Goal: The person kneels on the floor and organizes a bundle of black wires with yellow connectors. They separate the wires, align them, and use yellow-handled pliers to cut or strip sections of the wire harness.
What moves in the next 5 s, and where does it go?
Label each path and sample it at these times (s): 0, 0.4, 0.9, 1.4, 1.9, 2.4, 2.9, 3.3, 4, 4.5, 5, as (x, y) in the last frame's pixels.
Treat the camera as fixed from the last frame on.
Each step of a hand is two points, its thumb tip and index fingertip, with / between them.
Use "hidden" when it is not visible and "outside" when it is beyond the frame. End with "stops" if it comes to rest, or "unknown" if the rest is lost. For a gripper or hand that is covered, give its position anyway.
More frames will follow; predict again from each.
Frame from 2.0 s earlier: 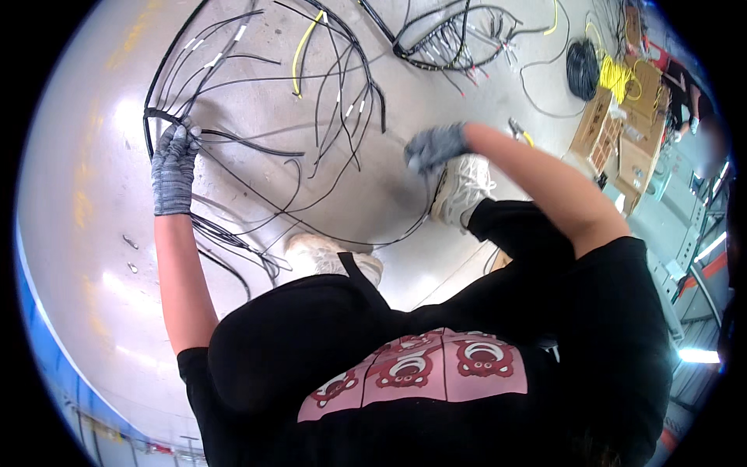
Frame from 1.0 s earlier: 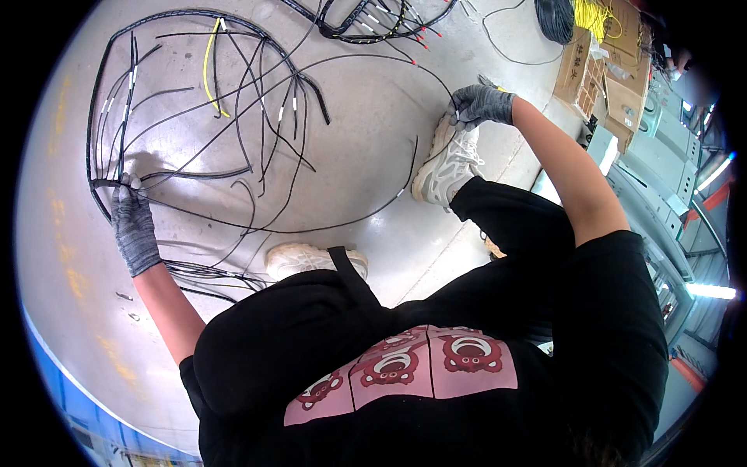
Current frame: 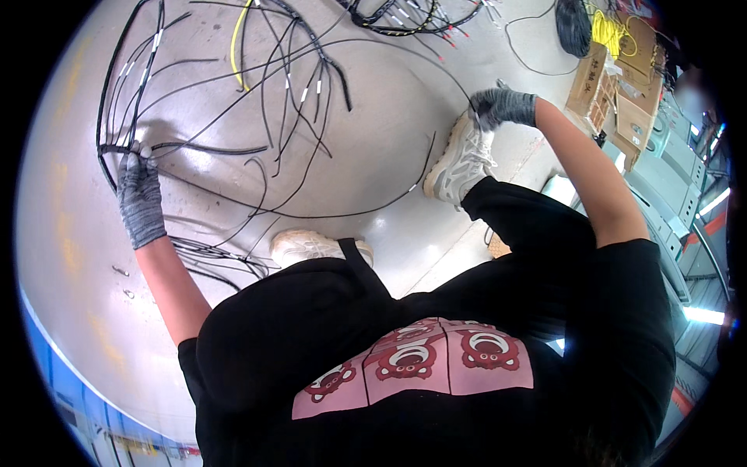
black wire harness: (149, 138) (140, 140) (136, 140) (141, 144) (139, 149) (138, 159) (144, 162) (135, 170) (138, 161) (130, 171) (129, 184)
black spiral wrap strip: (214, 149) (212, 149) (209, 148) (213, 154) (217, 167) (213, 191) (219, 207) (232, 226) (206, 165) (203, 213) (199, 205)
left hand: (130, 160)/(134, 147) (138, 152)/(142, 145) (140, 153)/(145, 140) (156, 144)/(158, 134) (162, 150)/(166, 142) (161, 155)/(167, 149) (162, 167)/(161, 171) (168, 179)/(164, 179) (150, 175)/(151, 162) (148, 171)/(160, 165) (150, 189)/(151, 177)
right hand: (482, 129)/(474, 123) (418, 162)/(419, 159) (290, 229)/(288, 217) unknown

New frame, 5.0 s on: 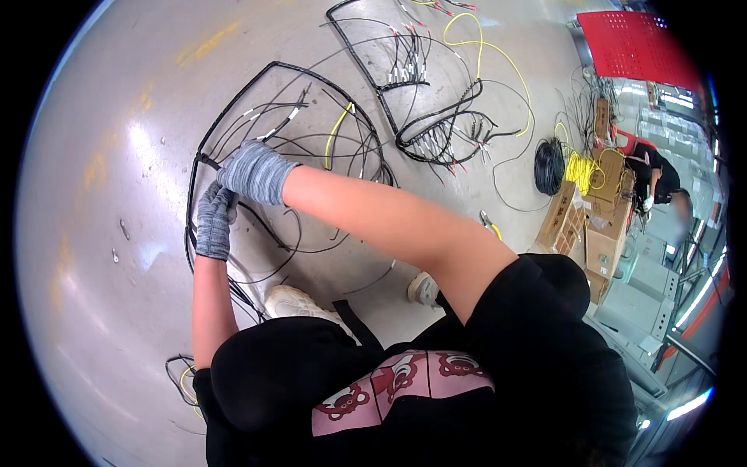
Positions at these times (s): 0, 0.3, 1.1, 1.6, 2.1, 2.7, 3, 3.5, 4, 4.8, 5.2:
black wire harness: (217, 167) (217, 167) (227, 168) (224, 167) (223, 164) (214, 177) (204, 184) (225, 163) (235, 154) (235, 153) (227, 152)
yellow-handled pliers: (491, 226) (491, 226) (491, 226) (491, 226) (491, 226) (491, 226) (491, 226) (488, 220) (380, 170) (263, 188) (258, 184)
black spiral wrap strip: (260, 221) (260, 227) (256, 241) (286, 174) (259, 123) (267, 161) (272, 180) (280, 209) (287, 218) (278, 230) (236, 259)
left hand: (227, 184)/(229, 178) (229, 184)/(233, 181) (236, 185)/(245, 181) (237, 180)/(242, 178) (235, 180)/(238, 173) (216, 187)/(221, 185) (207, 195)/(212, 196) (241, 175)/(241, 176) (248, 179)/(248, 179) (249, 179)/(250, 180) (227, 174)/(223, 174)
right hand: (234, 181)/(234, 179) (243, 180)/(240, 179) (250, 171)/(247, 165) (246, 180)/(246, 173) (254, 167)/(268, 159) (407, 154)/(403, 138) (495, 213)/(502, 201) (469, 246)/(473, 239) (391, 175)/(394, 166) (277, 195)/(296, 187) (266, 192)/(287, 192)

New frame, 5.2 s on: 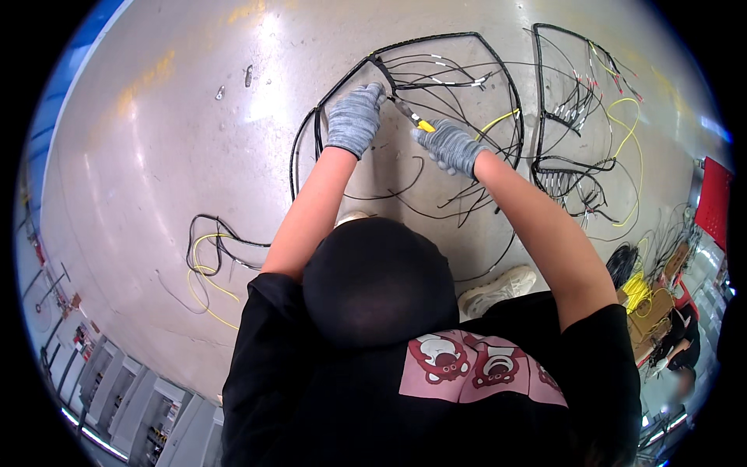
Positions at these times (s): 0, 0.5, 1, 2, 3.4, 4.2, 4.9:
black wire harness: (390, 81) (391, 82) (391, 88) (376, 77) (352, 37) (375, 29) (361, 31)
yellow-handled pliers: (419, 121) (419, 128) (428, 248) (444, 256) (444, 256) (444, 256) (435, 254)
black spiral wrap strip: (344, 174) (280, 178) (217, 184) (274, 92) (329, 56) (318, 73) (301, 210)
left hand: (382, 98)/(376, 95) (364, 100)/(359, 96) (220, 95)/(217, 89) (256, 93)/(256, 78) (388, 66)/(402, 40) (383, 65)/(389, 28) (261, 162)/(270, 155)
right hand: (412, 133)/(426, 146) (412, 142)/(421, 151) (431, 259)/(433, 242) (527, 89)/(531, 69) (490, 93)/(501, 89) (515, 145)/(517, 129) (445, 239)/(443, 234)

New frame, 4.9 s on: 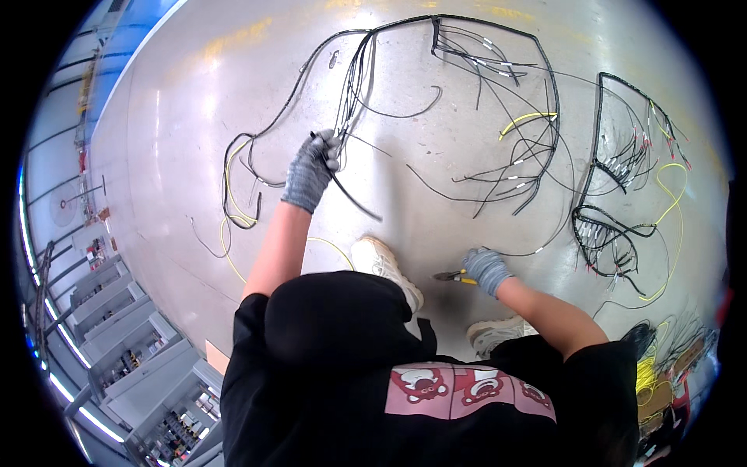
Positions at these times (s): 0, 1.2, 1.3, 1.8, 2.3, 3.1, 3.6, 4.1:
black wire harness: (435, 44) (436, 65) (442, 70) (469, 88) (450, 69) stops
yellow-handled pliers: (459, 277) (500, 249) stops
black spiral wrap strip: (344, 190) (366, 114) (370, 119) (402, 111) (422, 186) (454, 375) (497, 381) (478, 226)
left hand: (321, 136)/(331, 133) (379, 120)/(368, 111) (379, 119)/(367, 109) (407, 98)/(416, 104) (540, 426)/(596, 384) unknown
right hand: (473, 265)/(472, 261) (402, 466)/(410, 382) (353, 464)/(355, 386) (437, 443)/(468, 414) (485, 373)/(500, 357) (447, 381)/(454, 363) (486, 395)/(497, 381) (482, 245)/(477, 231)

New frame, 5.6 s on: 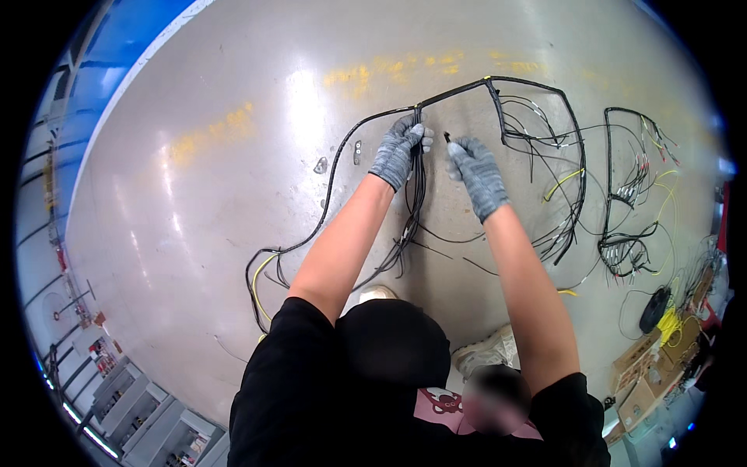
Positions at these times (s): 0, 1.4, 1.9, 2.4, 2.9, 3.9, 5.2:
black wire harness: (498, 111) (475, 107) (480, 107) (482, 106) (489, 109) (487, 109) (515, 116)
black spiral wrap strip: (448, 138) (461, 174) (474, 189) (469, 195) (481, 184) (478, 205) (477, 193)
left hand: (423, 127)/(424, 118) (395, 129)/(398, 117) (398, 134)/(402, 127) (389, 130)/(392, 126) (400, 140)/(402, 127) (393, 130)/(398, 131) (433, 161)/(425, 140)
right hand: (450, 146)/(449, 150) (400, 136)/(403, 134) (397, 127)/(405, 129) (411, 140)/(414, 137) (416, 143)/(420, 139) (412, 148)/(420, 148) (443, 152)/(444, 153)

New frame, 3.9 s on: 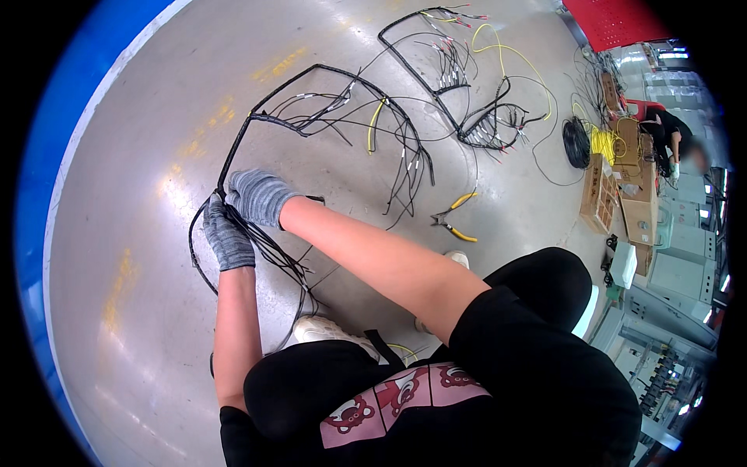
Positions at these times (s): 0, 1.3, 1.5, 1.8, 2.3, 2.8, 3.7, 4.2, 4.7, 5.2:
black wire harness: (281, 123) (283, 120) (284, 119) (282, 122) (293, 123) (291, 127) (298, 122) (312, 107) (283, 129) (283, 131)
black spiral wrap strip: (310, 198) (293, 193) (306, 199) (299, 207) (298, 210) (304, 216) (309, 198) (311, 193) (313, 189) hidden
left hand: (215, 194)/(220, 193) (245, 196)/(235, 185) (249, 196)/(239, 184) (250, 198)/(238, 186) (238, 212)/(234, 194) (232, 209)/(227, 194) (231, 193)/(244, 193) (245, 183)/(243, 180) (227, 211)/(219, 202) (231, 216)/(224, 201)
right hand: (230, 198)/(239, 193) (248, 183)/(253, 183) (244, 184)/(251, 184) (240, 187)/(247, 189) (236, 203)/(241, 201) (234, 206)/(242, 207) (248, 191)/(253, 191) (248, 189)/(259, 178) (235, 216)/(230, 205) (239, 209)/(229, 198)

